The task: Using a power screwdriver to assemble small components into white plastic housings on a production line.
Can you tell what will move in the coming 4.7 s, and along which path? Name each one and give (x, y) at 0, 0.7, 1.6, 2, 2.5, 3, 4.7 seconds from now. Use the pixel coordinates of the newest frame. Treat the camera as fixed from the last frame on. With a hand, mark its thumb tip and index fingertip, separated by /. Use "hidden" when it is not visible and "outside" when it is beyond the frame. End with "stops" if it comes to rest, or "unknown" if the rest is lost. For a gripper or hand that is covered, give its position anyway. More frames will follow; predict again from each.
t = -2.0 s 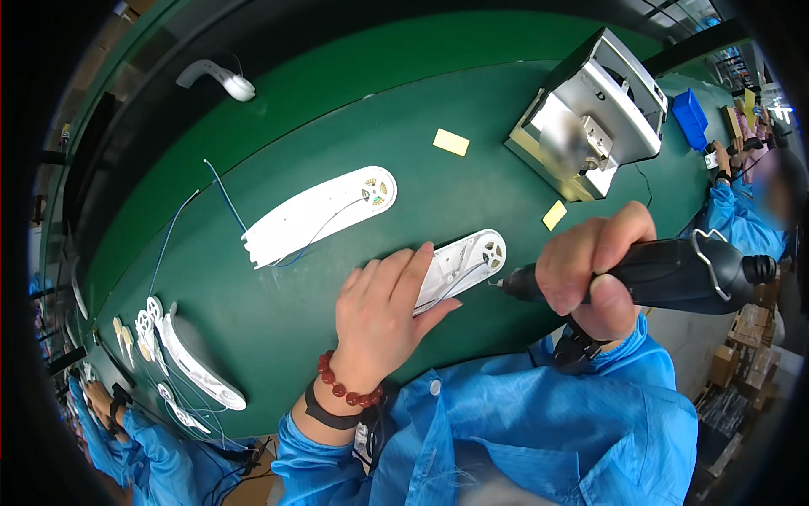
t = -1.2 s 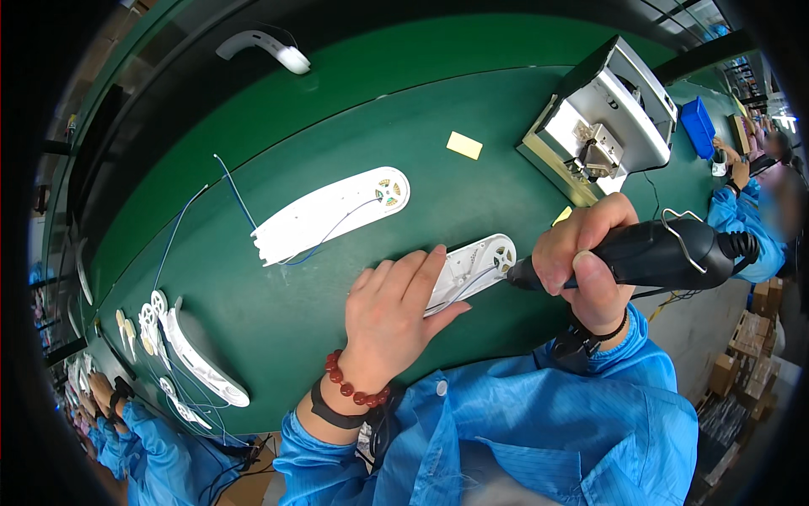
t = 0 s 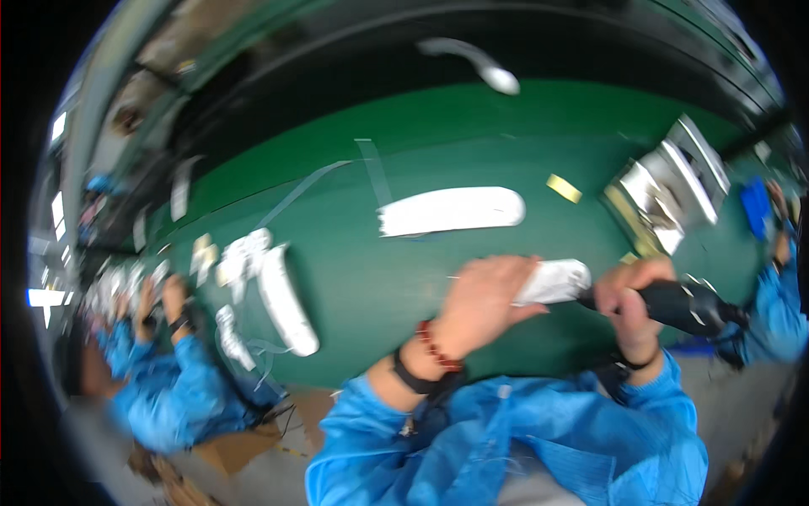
black power screwdriver: (664, 304) (645, 235) (681, 269) (755, 256) (744, 220) (739, 215) (643, 258)
left hand: (539, 311)/(535, 261) (545, 296)/(539, 249) (535, 304)/(531, 255) (515, 308)/(520, 261) (512, 310)/(517, 261) (513, 311)/(516, 264) (521, 309)/(527, 290)
right hand: (621, 295)/(636, 280) (633, 215)/(632, 212) (660, 254)/(666, 252) (739, 234)/(742, 229) (716, 194)/(722, 189) (710, 189)/(713, 188) (603, 251)/(615, 237)

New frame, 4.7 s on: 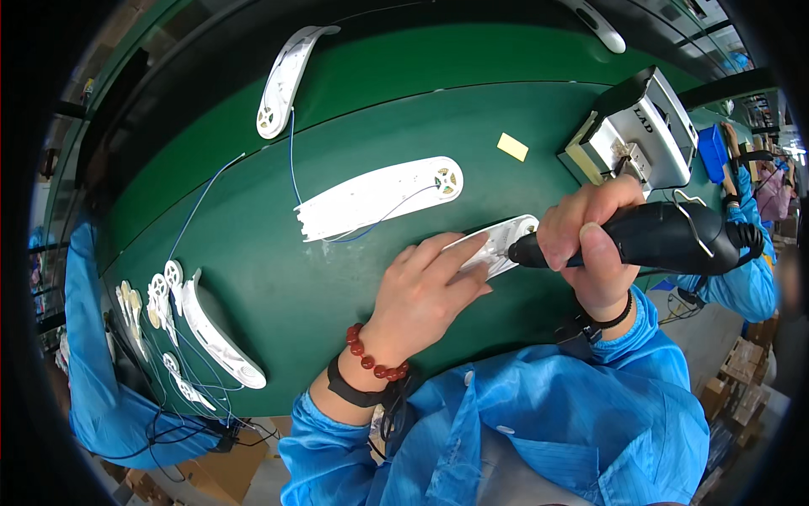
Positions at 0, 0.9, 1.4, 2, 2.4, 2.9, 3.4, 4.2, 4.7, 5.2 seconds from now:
black power screwdriver: (632, 240) (642, 254) (668, 190) (745, 195) (747, 200) (751, 218) (761, 211) (728, 184) (708, 184) (676, 259)
white plastic housing with wire: (478, 253) (482, 250) (497, 254) outside outside outside stops
white plastic housing with wire: (284, 80) (284, 80) (284, 80) (284, 80) (284, 80) (438, 39) (460, 304) (471, 302) (495, 284) (493, 287)
left hand: (478, 291)/(482, 271) (476, 293)/(480, 272) (466, 286)/(474, 263) (233, 30)/(247, 1) (376, 21)/outside (425, 64)/outside (457, 334)/(468, 281) (473, 322)/(476, 275) (498, 309)/(518, 279) (500, 315)/(525, 287)
right hand: (583, 234)/(594, 213) (557, 250)/(582, 222) (617, 190)/(620, 183) (777, 193)/(775, 188) (785, 204)/(781, 197) (794, 223)/(790, 214) (756, 182)/(755, 173) (705, 151)/(708, 149) (675, 154)/(673, 160) (638, 251)/(640, 230)

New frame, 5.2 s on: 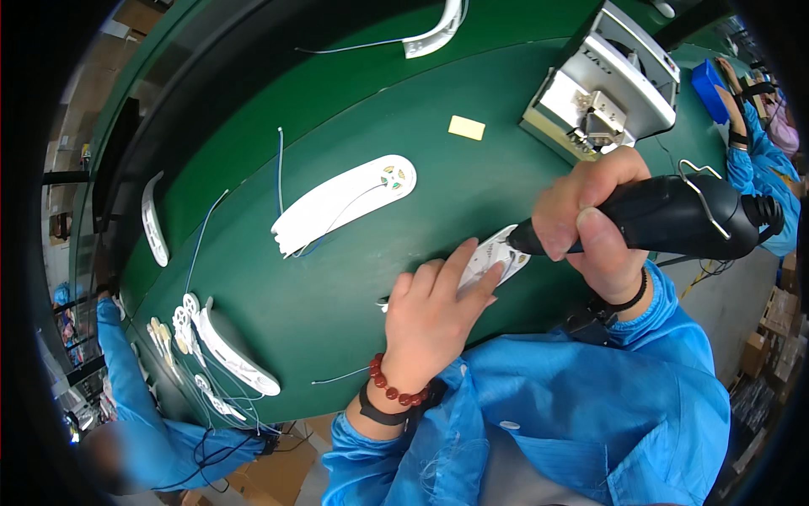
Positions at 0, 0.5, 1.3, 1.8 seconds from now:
black power screwdriver: (645, 219) (633, 208) (701, 207) (708, 116)
right hand: (586, 216)/(593, 189) (562, 208)/(572, 186) (656, 198)/(661, 181) (666, 87)/(677, 77)

